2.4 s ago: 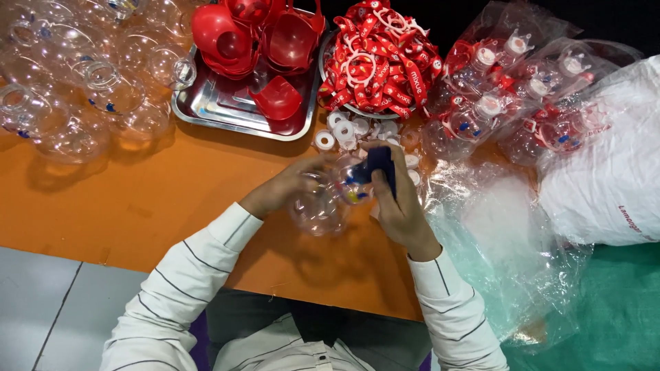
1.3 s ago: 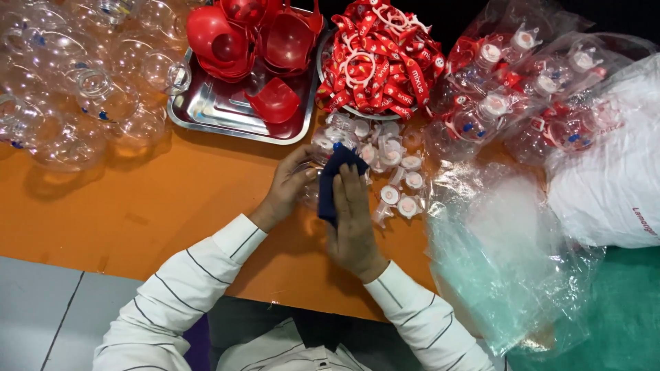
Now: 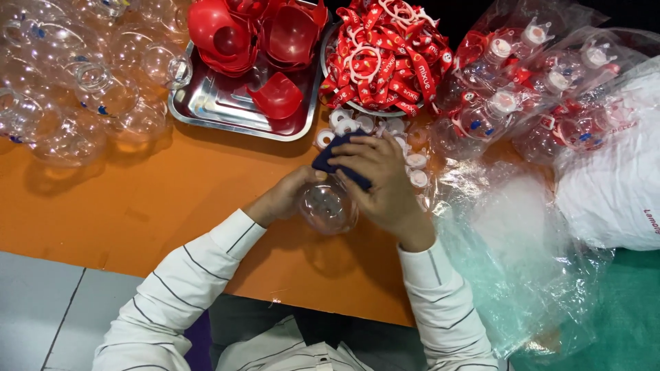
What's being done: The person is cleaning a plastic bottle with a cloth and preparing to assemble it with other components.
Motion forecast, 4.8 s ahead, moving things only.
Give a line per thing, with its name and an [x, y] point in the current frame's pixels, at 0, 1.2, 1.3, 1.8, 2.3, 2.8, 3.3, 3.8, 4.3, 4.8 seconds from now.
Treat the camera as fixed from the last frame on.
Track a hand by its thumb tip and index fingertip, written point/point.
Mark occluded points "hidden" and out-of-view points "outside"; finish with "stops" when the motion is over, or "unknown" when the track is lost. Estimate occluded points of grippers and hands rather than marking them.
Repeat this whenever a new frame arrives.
clear snowman-shaped plastic bottle: [328, 198] [334, 161] [335, 162] [327, 163] [317, 177] [301, 178] [296, 175] stops
navy blue cloth: [338, 158] [336, 202] [335, 203] [317, 269] [311, 252] [296, 239] [298, 235] [302, 241] [303, 239] [309, 235]
red plastic cape-shaped shell: [276, 97] [276, 97] [276, 97] [276, 97] [276, 97] [276, 97] [276, 97] [276, 97] [275, 92] [270, 111]
left hand: [320, 174]/[329, 190] [342, 192]/[329, 144] [345, 194]/[332, 141] [321, 190]/[328, 142] [316, 215]/[320, 176] [310, 214]/[313, 161] [295, 206]/[296, 147] [250, 125]/[256, 107] [269, 121]/[271, 116] [257, 122]/[266, 113]
right hand: [337, 173]/[328, 161] [358, 167]/[333, 175] [354, 169]/[329, 177] [316, 223]/[306, 223] [310, 220]/[301, 228] [300, 209]/[298, 221] [301, 209]/[303, 220] [302, 211]/[305, 226] [302, 209]/[305, 224] [309, 208]/[307, 221]

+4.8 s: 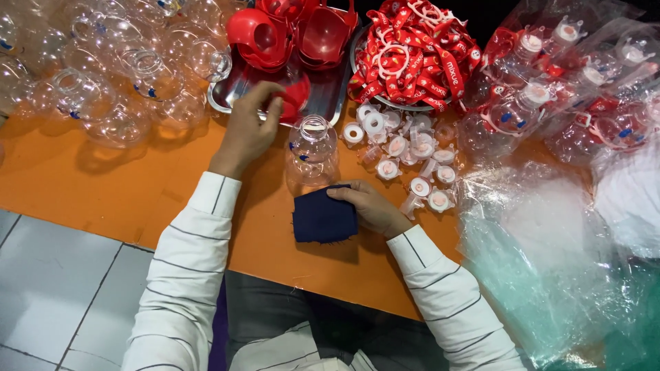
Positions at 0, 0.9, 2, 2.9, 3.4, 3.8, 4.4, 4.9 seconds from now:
clear snowman-shaped plastic bottle: [311, 156] [311, 156] [298, 147] [292, 141] stops
navy blue cloth: [324, 215] [339, 199] [397, 167] [423, 151] [367, 148] [388, 127] [369, 137] [381, 128]
red plastic cape-shaped shell: [292, 97] [321, 221] [354, 187] [390, 146] [374, 123] [376, 143] [372, 125] [368, 141]
left hand: [280, 101]/[288, 93] [305, 178]/[309, 195] [315, 179]/[285, 130] [387, 166]/[386, 152] [359, 152]/[366, 149] [381, 150]/[398, 141] [355, 172]/[376, 157] [368, 144]/[387, 132]
right hand: [326, 189]/[323, 202] [324, 203]/[333, 209] [379, 151]/[375, 172] [421, 135]/[422, 156] [341, 180]/[356, 181] [393, 146]/[392, 115] [371, 160]/[362, 127] [383, 148]/[382, 115]

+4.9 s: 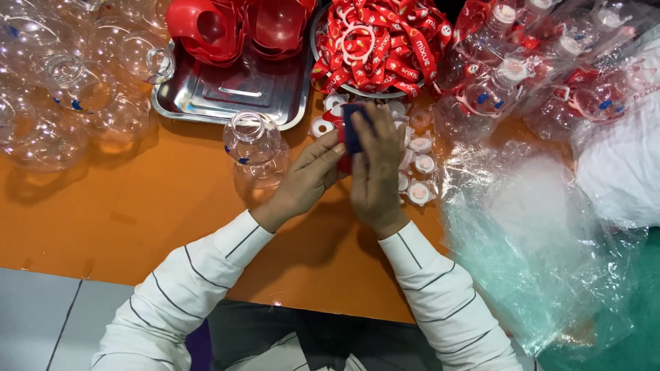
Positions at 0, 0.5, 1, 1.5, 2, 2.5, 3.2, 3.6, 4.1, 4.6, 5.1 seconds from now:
navy blue cloth: [354, 128] [361, 129] [380, 125] [363, 162] [380, 159] [362, 152] [357, 149] [355, 160] [412, 148] [365, 152] [357, 152]
red plastic cape-shaped shell: [341, 142] [342, 138] [353, 135] [342, 146] [351, 162] [344, 164] [343, 135] [346, 185] [361, 177] [338, 135] [330, 131]
left hand: [342, 146]/[362, 130] [336, 138]/[351, 123] [341, 142]/[357, 120] [312, 130]/[351, 135] [326, 148]/[341, 178] [324, 147]/[334, 180] [313, 142]/[330, 172] [341, 161]/[336, 195] [333, 151]/[339, 187] [324, 134]/[335, 163] [327, 135]/[336, 156]
right hand: [358, 151]/[354, 113] [363, 148]/[364, 110] [381, 145]/[390, 107] [377, 137]/[359, 156] [376, 128]/[368, 149] [378, 147]/[364, 128] [327, 183]/[322, 146] [358, 160]/[343, 156] [439, 128]/[406, 133] [333, 176]/[337, 137] [329, 175]/[336, 134]

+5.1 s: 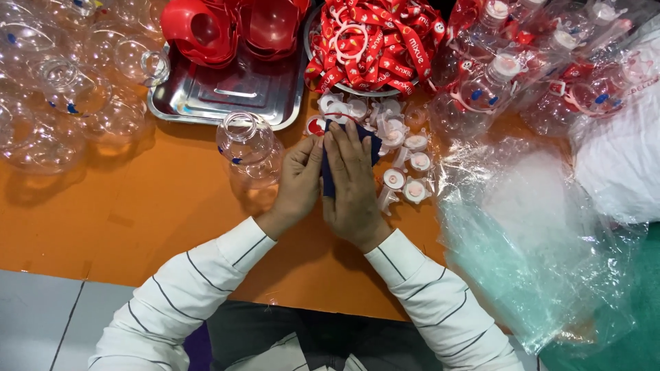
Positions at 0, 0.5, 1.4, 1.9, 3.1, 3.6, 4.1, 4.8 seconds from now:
navy blue cloth: [349, 153] [346, 152] [361, 141] [351, 147] [321, 193] [308, 188] [311, 191] [323, 191]
red plastic cape-shaped shell: [322, 132] [326, 130] [340, 147] [332, 142] [313, 174] [317, 165] [330, 170] [334, 189]
left hand: [319, 136]/[329, 157] [323, 140]/[337, 148] [321, 134]/[333, 140] [316, 133]/[324, 125] [286, 147]/[334, 142] [291, 142]/[336, 145] [302, 153]/[348, 153] [308, 157]/[335, 188]
right hand: [321, 176]/[327, 135] [316, 181]/[321, 134] [344, 159]/[360, 115] [341, 159]/[350, 118] [325, 207]/[313, 188] [314, 230]/[297, 194] [312, 248]/[301, 188] [315, 224]/[328, 182]

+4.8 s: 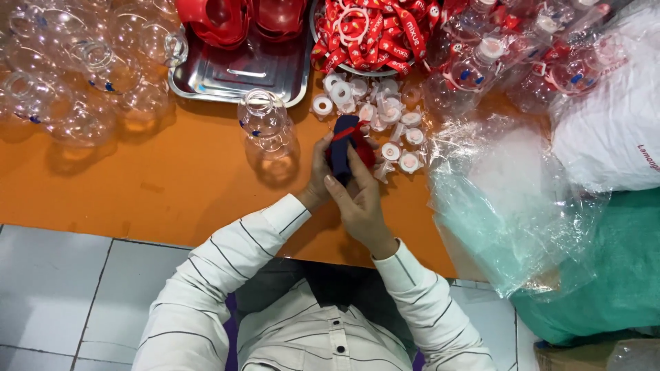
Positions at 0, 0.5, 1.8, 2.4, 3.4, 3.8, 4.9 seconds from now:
navy blue cloth: [341, 151] [351, 156] [349, 147] [354, 145] [351, 141] [342, 154] [340, 131]
red plastic cape-shaped shell: [356, 144] [361, 141] [348, 143] [336, 152] [338, 140] [344, 132] [328, 133]
left hand: [335, 118]/[356, 143] [338, 131]/[369, 140] [329, 128]/[350, 134] [319, 119]/[353, 119] [319, 121]/[355, 125] [327, 117]/[363, 126] [311, 109]/[331, 115]
right hand: [335, 179]/[345, 144] [360, 154]/[347, 146] [354, 165]/[345, 154] [370, 146]/[370, 131] [318, 184]/[342, 146] [331, 187]/[331, 160] [316, 182]/[333, 135]

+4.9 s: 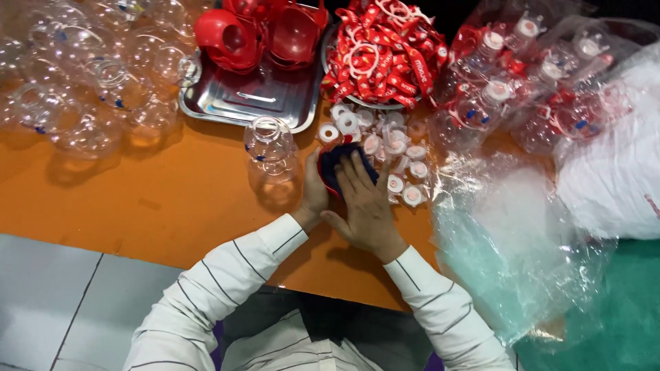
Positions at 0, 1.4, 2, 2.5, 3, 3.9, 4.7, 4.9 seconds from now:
navy blue cloth: [342, 165] [348, 174] [362, 156] [351, 166] [345, 176] [371, 191] [355, 167] [359, 182]
red plastic cape-shaped shell: [330, 165] [339, 154] [338, 172] [338, 159] [353, 158] [368, 161] [345, 152] [353, 156]
left hand: [315, 141]/[334, 148] [319, 134]/[340, 137] [330, 134]/[351, 140] [321, 133]/[339, 136] [327, 143]/[344, 148] [349, 164]/[368, 164] [329, 149]/[356, 145] [331, 156]/[353, 150]
right hand: [316, 216]/[336, 168] [344, 197]/[335, 175] [348, 182]/[358, 141] [344, 190]/[342, 168] [366, 194]/[350, 184] [379, 176]/[365, 160] [346, 176]/[346, 173] [360, 160]/[352, 162]

